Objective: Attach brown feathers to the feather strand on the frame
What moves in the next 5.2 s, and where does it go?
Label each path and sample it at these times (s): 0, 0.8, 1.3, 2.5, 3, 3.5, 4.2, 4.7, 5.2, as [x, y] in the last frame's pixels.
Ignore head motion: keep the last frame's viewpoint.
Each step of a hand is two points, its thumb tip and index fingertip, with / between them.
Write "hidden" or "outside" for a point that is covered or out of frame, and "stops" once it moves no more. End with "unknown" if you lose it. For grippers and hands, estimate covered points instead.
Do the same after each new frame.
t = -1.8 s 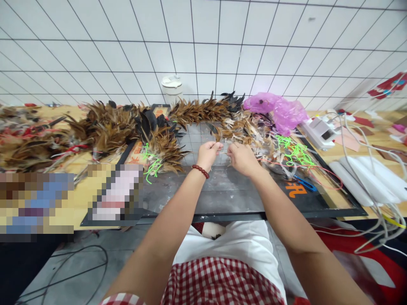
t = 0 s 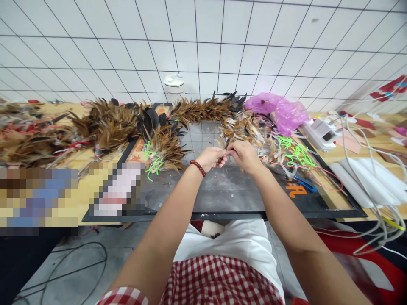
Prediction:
small brown feather bunch: [227, 147] [221, 137] [218, 137] [226, 139] [209, 131] [224, 138] [218, 136] [224, 137] [231, 139]
light brown feather: hidden [243, 166] [243, 166] [243, 166] [242, 167] [232, 143] [230, 145] hidden hidden
left hand: [231, 152]/[227, 157] [222, 142]/[222, 146] [222, 142]/[223, 147] [228, 146]/[228, 151] [212, 137]/[214, 140] [226, 144]/[228, 148] [222, 140]/[223, 142] [228, 144]/[228, 148] [235, 150]/[236, 154]
right hand: [228, 151]/[226, 151] [234, 140]/[236, 144] [239, 137]/[241, 139] [242, 135]/[243, 141] [244, 167]/[242, 167] [231, 143]/[234, 147] [226, 149]/[231, 144] [228, 145]/[228, 147] [230, 144]/[236, 151]

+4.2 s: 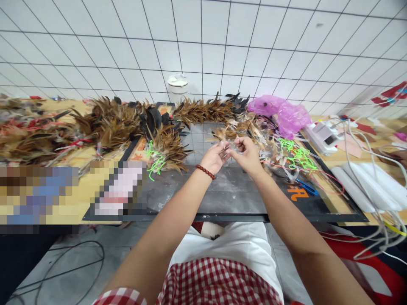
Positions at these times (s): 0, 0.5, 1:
small brown feather bunch: [221, 137] [227, 138] [234, 140]
left hand: [225, 141]/[226, 143] [231, 145]/[231, 149] [238, 151]/[239, 155]
right hand: [229, 150]/[234, 145] [232, 146]/[231, 148] [234, 145]/[239, 152]

